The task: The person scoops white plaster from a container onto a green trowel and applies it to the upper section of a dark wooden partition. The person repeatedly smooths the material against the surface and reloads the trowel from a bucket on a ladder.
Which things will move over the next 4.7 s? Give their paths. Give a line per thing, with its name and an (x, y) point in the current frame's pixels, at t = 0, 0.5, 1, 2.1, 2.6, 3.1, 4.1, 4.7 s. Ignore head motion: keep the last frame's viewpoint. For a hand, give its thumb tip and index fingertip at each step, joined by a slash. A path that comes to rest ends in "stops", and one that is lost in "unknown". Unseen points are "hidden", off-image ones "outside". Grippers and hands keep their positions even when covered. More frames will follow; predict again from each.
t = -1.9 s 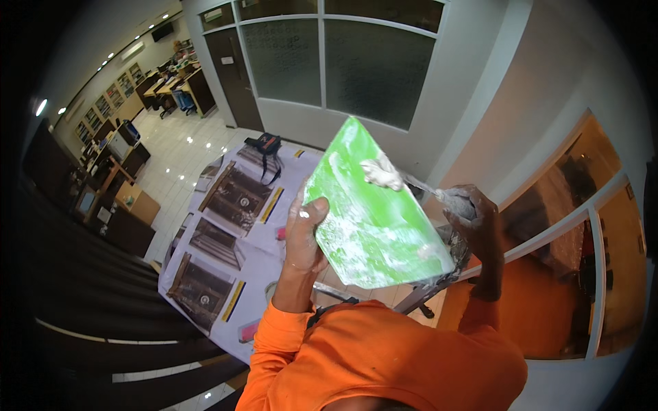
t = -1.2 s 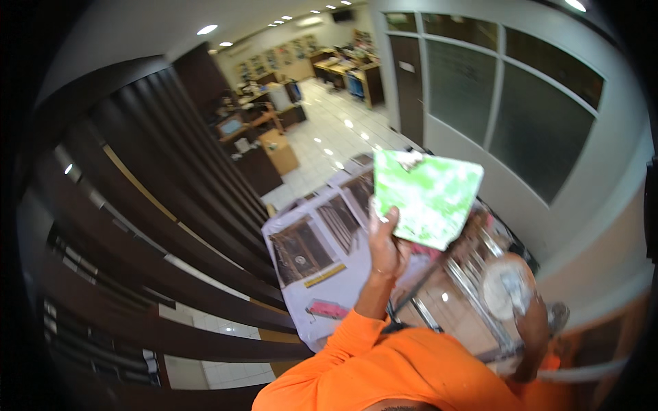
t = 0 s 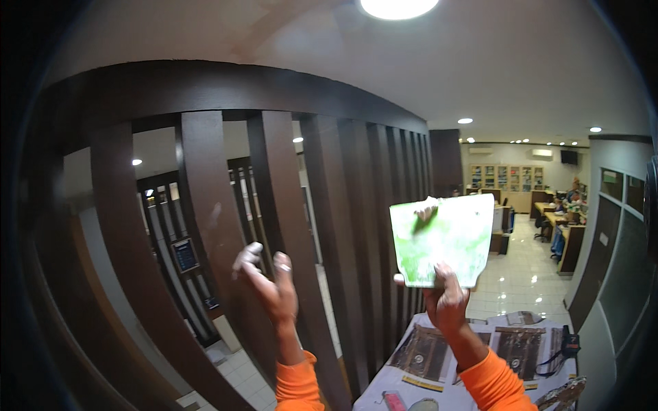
green plastic trowel: (442, 240) (311, 127) (272, 51) (254, 7) (261, 65) (265, 64) (272, 61) hidden
left hand: (280, 257)/(257, 249) (215, 228)/(185, 224) (211, 229)/(187, 229) (210, 228)/(185, 228) (207, 233)/(181, 232) stops
right hand: (425, 280)/(432, 265) (330, 127)/(311, 122) (253, 54)/(258, 43) (304, 15)/(296, 8) (275, 57)/(263, 50) (308, 37)/(304, 31) (296, 56)/(292, 56) (322, 45)/(314, 45)

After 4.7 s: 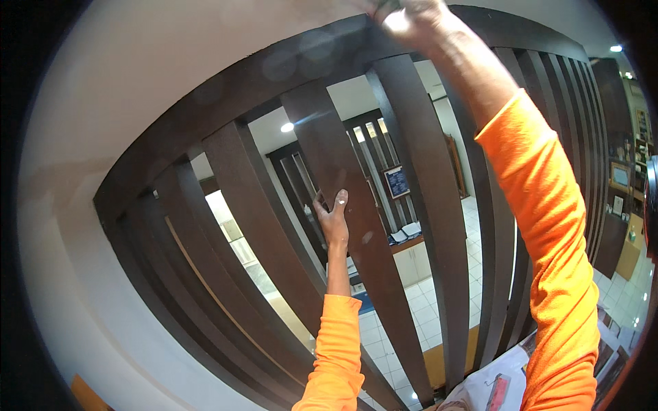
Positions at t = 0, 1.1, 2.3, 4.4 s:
green plastic trowel: hidden (334, 28) outside (643, 235)
left hand: (343, 192)/(322, 191) (344, 196)/(324, 194) (355, 188)/(336, 183) (353, 192)/(335, 189)
right hand: outside (341, 16)/(327, 12) unknown

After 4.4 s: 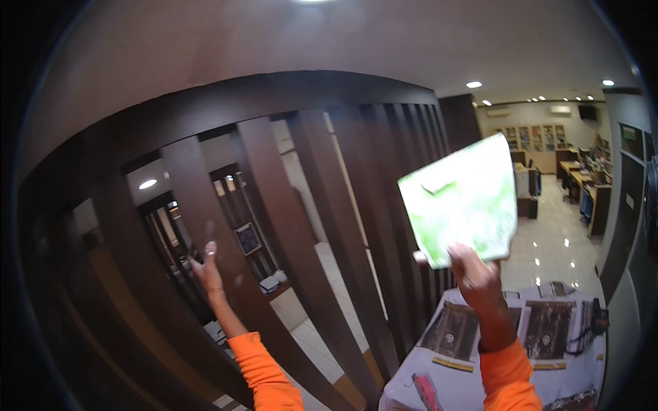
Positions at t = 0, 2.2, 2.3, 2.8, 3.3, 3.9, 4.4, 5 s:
green plastic trowel: (463, 203) (278, 23) (277, 23) (274, 15) (296, 42) (419, 131) (481, 281) (542, 344)
left hand: (209, 243)/(191, 244) (212, 246)/(194, 245) (213, 245)/(194, 245) (216, 245)/(197, 244) (215, 248)/(195, 247) (211, 263)/(192, 266) (468, 322)/(470, 308) (514, 351)/(525, 344)
right hand: (452, 257)/(444, 249) (262, 58)/(277, 18) (266, 55)/(282, 16) (246, 52)/(256, 16) (309, 68)/(307, 44) (460, 166)/(450, 132) (476, 317)/(482, 307) unknown

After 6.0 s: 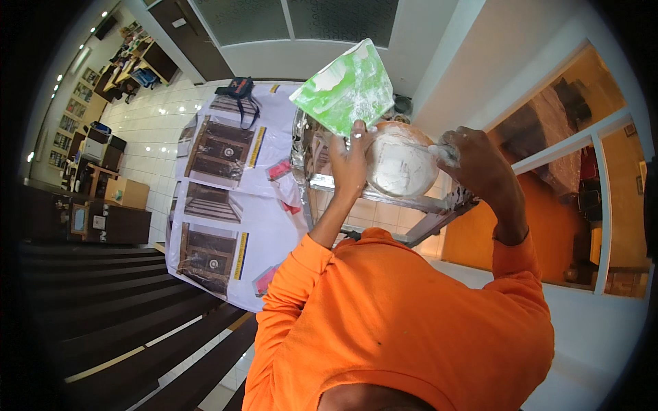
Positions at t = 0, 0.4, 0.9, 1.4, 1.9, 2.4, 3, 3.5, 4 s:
green plastic trowel: (347, 90) (361, 96) (357, 98) (359, 95) (373, 88) (294, 148) (243, 192) (164, 238) (179, 247)
metal putty knife: (442, 153) (423, 172) (418, 162) (458, 154) (516, 101) (393, 112) (340, 58) (238, 147) (206, 166)
left hand: (359, 125)/(362, 120) (370, 125)/(370, 126) (365, 125)/(370, 126) (355, 122)/(359, 123) (334, 111)/(339, 94) (236, 167)/(249, 126) (197, 233)/(194, 186) (185, 273)/(169, 259) (207, 268)/(174, 262)
right hand: (440, 162)/(446, 146) (414, 179)/(435, 171) (424, 153)/(426, 153) (491, 145)/(482, 152) (537, 131)/(522, 109) (422, 137)/(413, 108) (397, 82)/(389, 51) (294, 109)/(275, 120) (229, 133)/(229, 135)

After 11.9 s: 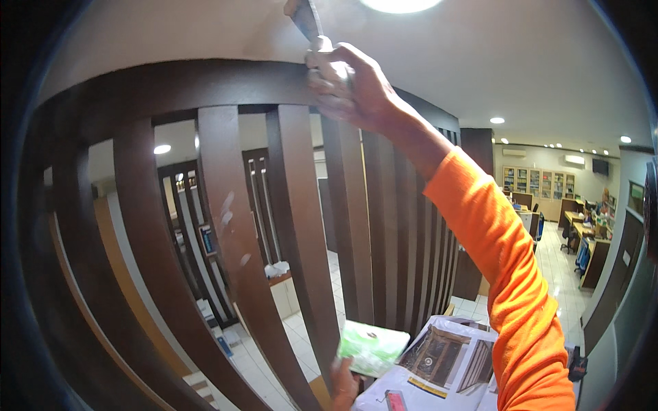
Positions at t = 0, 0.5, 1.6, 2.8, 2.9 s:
green plastic trowel: (370, 347) (335, 300) (352, 318) (352, 325) (352, 325)
metal putty knife: (317, 39) (371, 221) (416, 126) (350, 12) (350, 12)
left hand: (350, 357)/(352, 349) (285, 316)/(296, 291) (323, 332)/(328, 318) (327, 336)/(329, 326) (326, 337)/(329, 326)
right hand: (328, 49)/(309, 66) (374, 211)/(356, 220) (412, 149)/(405, 148) (334, 35)/(327, 40) (333, 38)/(326, 43)

